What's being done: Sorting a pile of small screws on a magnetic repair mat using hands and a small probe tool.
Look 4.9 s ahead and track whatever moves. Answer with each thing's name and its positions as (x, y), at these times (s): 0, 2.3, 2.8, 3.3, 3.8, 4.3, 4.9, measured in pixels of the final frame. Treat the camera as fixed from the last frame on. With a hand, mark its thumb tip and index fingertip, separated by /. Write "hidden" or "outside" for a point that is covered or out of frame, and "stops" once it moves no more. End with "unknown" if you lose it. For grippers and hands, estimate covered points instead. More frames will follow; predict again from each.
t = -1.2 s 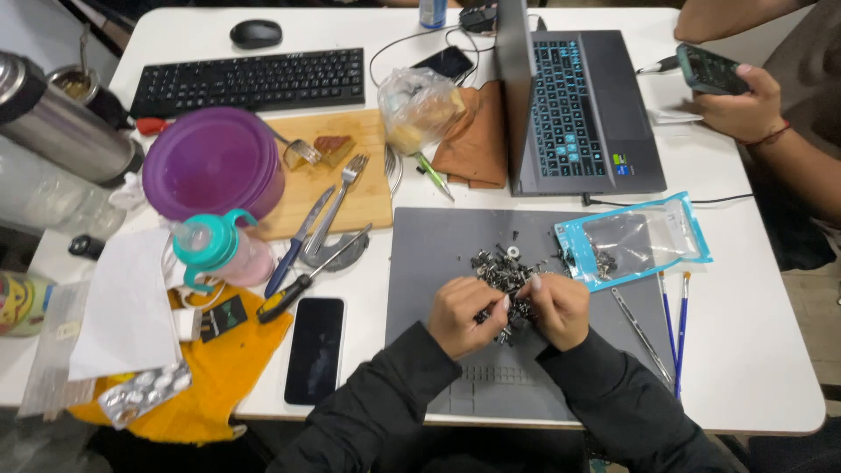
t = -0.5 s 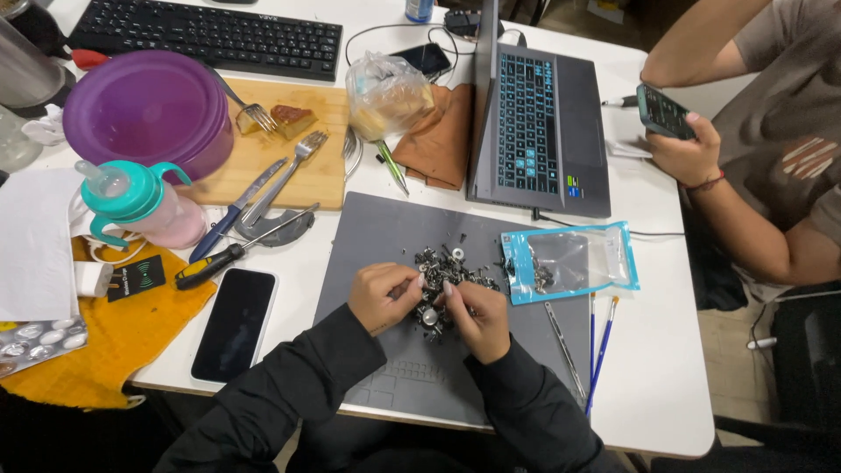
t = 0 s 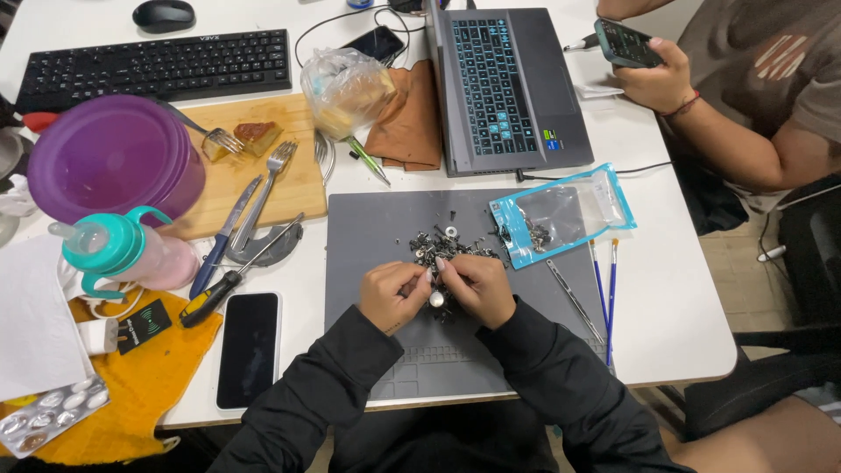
left hand: (432, 273)/(425, 284) (428, 267)/(422, 280) (431, 268)/(425, 278) (431, 268)/(425, 277) (429, 268)/(425, 280) (429, 268)/(427, 279) (423, 259)/(420, 270)

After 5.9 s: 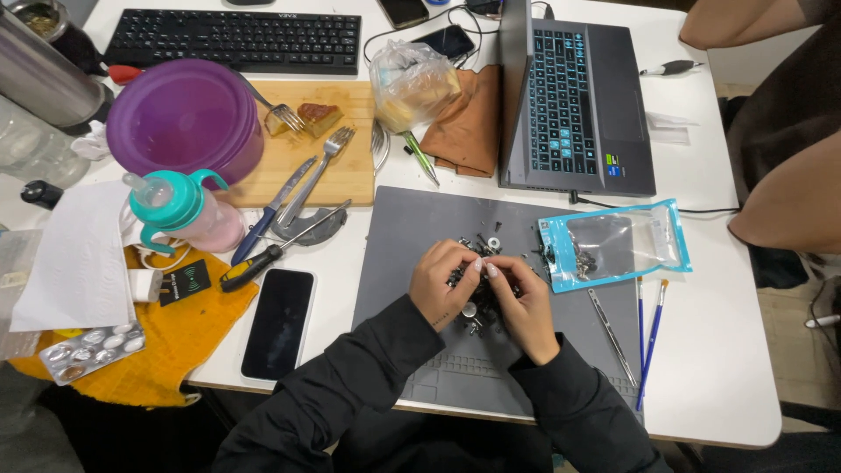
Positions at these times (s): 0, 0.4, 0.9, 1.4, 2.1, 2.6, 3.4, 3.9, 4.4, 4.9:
left hand: (480, 260)/(480, 267) (480, 261)/(481, 269) (482, 262)/(481, 272) (484, 263)/(482, 273) (488, 265)/(484, 273) (490, 274)/(486, 273) (481, 290)/(481, 281) (483, 285)/(486, 276) (488, 273)/(491, 272) (494, 279)/(493, 272)
right hand: (491, 267)/(483, 261) (488, 269)/(482, 265) (491, 269)/(482, 268) (490, 270)/(482, 269) (494, 270)/(484, 269) (497, 266)/(492, 265) (491, 269)/(487, 267) (500, 266)/(495, 262) (501, 267)/(498, 258) (507, 263)/(504, 250)

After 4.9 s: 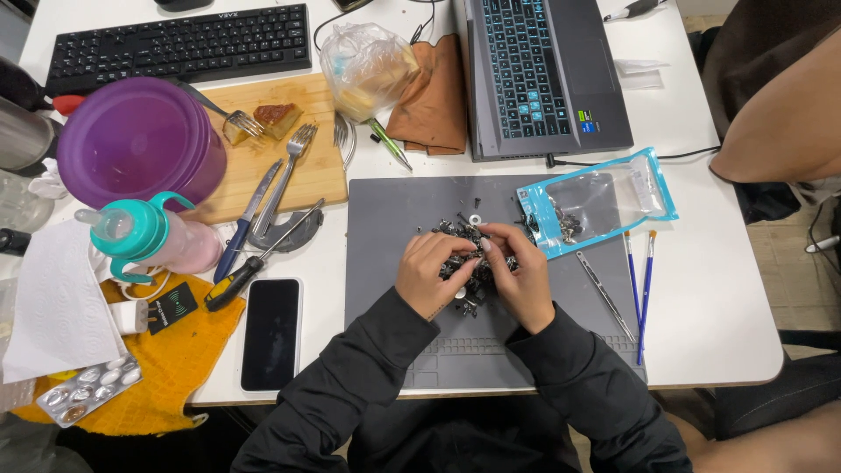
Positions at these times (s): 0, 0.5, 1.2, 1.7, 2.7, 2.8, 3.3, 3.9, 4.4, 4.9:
left hand: (475, 257)/(473, 250) (479, 264)/(477, 256) (480, 267)/(472, 259) (475, 268)/(473, 245) (472, 264)/(468, 244) (471, 266)/(468, 243) (479, 266)/(471, 240) (456, 253)/(463, 240) (471, 267)/(467, 252) (467, 256)/(459, 256)
right hand: (486, 240)/(482, 226) (490, 239)/(486, 225) (480, 244)/(478, 233) (471, 253)/(472, 235) (471, 249)/(465, 273) (471, 247)/(465, 272) (477, 247)/(463, 247) (499, 232)/(492, 225) (499, 235)/(489, 226) (480, 253)/(474, 242)

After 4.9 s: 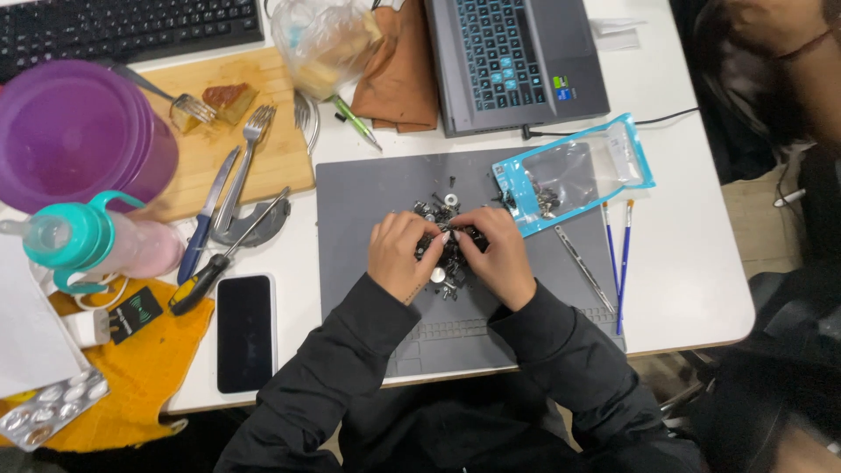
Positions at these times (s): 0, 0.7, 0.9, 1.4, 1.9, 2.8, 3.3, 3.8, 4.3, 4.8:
left hand: (444, 238)/(435, 239) (445, 247)/(447, 237) (444, 249)/(448, 233) (442, 252)/(444, 229) (423, 241)/(437, 222) (428, 263)/(428, 258) (445, 282)/(439, 255) (425, 266)/(417, 259) (412, 258)/(420, 257) (407, 249)/(413, 242)
right hand: (458, 234)/(451, 224) (454, 240)/(449, 232) (457, 242)/(448, 227) (458, 248)/(449, 222) (447, 249)/(448, 207) (472, 239)/(474, 242) (457, 256)/(453, 243) (461, 251)/(466, 245) (457, 254)/(450, 251) (462, 243)/(455, 240)

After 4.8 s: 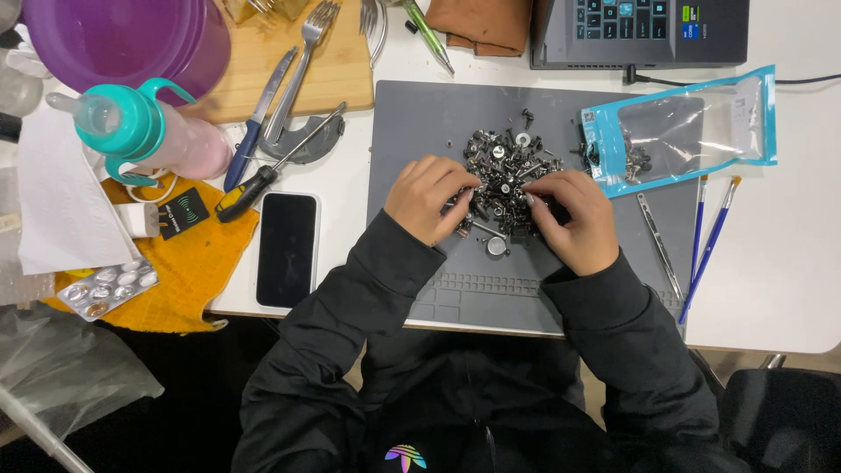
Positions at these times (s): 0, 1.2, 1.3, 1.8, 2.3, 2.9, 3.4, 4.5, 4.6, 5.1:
thin metal tweezers probe: (660, 246) (660, 246) (660, 246) (660, 246) (660, 246) (660, 246) (660, 246) (650, 240) (650, 238) (690, 256)
left hand: (468, 191)/(475, 184) (400, 178)/(378, 134) (356, 205)/(321, 149) (349, 253)/(330, 181) (446, 239)/(467, 176) (382, 246)/(449, 193) (456, 227)/(496, 192) (507, 222)/(504, 221) (506, 219)/(502, 219) (506, 217)/(492, 223)
right hand: (532, 194)/(525, 188) (673, 188)/(692, 149) (730, 220)/(747, 169) (777, 285)/(766, 210) (548, 270)/(532, 203) (654, 256)/(581, 204) (668, 245)/(604, 201) (653, 260)/(666, 262) (648, 264)/(663, 266) (651, 241)/(663, 250)

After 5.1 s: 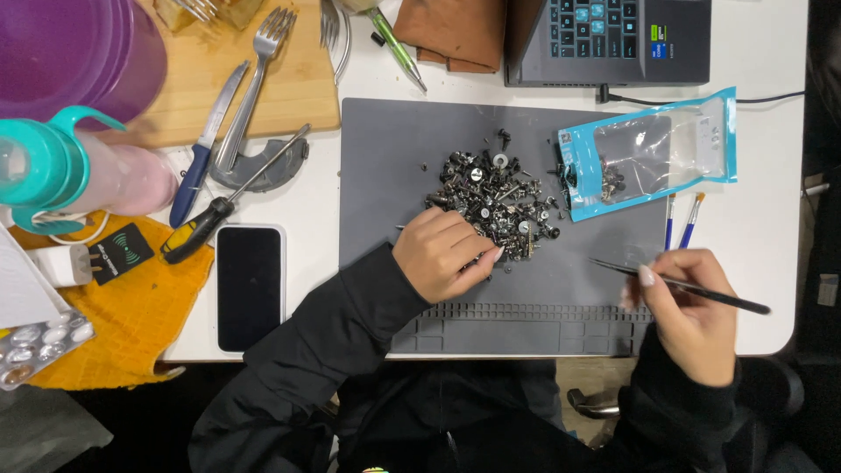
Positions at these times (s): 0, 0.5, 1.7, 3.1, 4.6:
thin metal tweezers probe: (681, 285) (579, 203) (543, 256) (588, 222) (577, 216)
round silver metal disc: (483, 275) (483, 275) (483, 275) (475, 295) (384, 125)
left hand: (499, 249)/(483, 254) (568, 362)/(526, 355) (402, 135)/(379, 180) (471, 299)/(475, 283) (378, 119)/(375, 139)
right hand: (641, 269)/(653, 277) (564, 198)/(562, 197) (540, 248)/(537, 262) (579, 206)/(568, 221) (579, 197)/(566, 209)

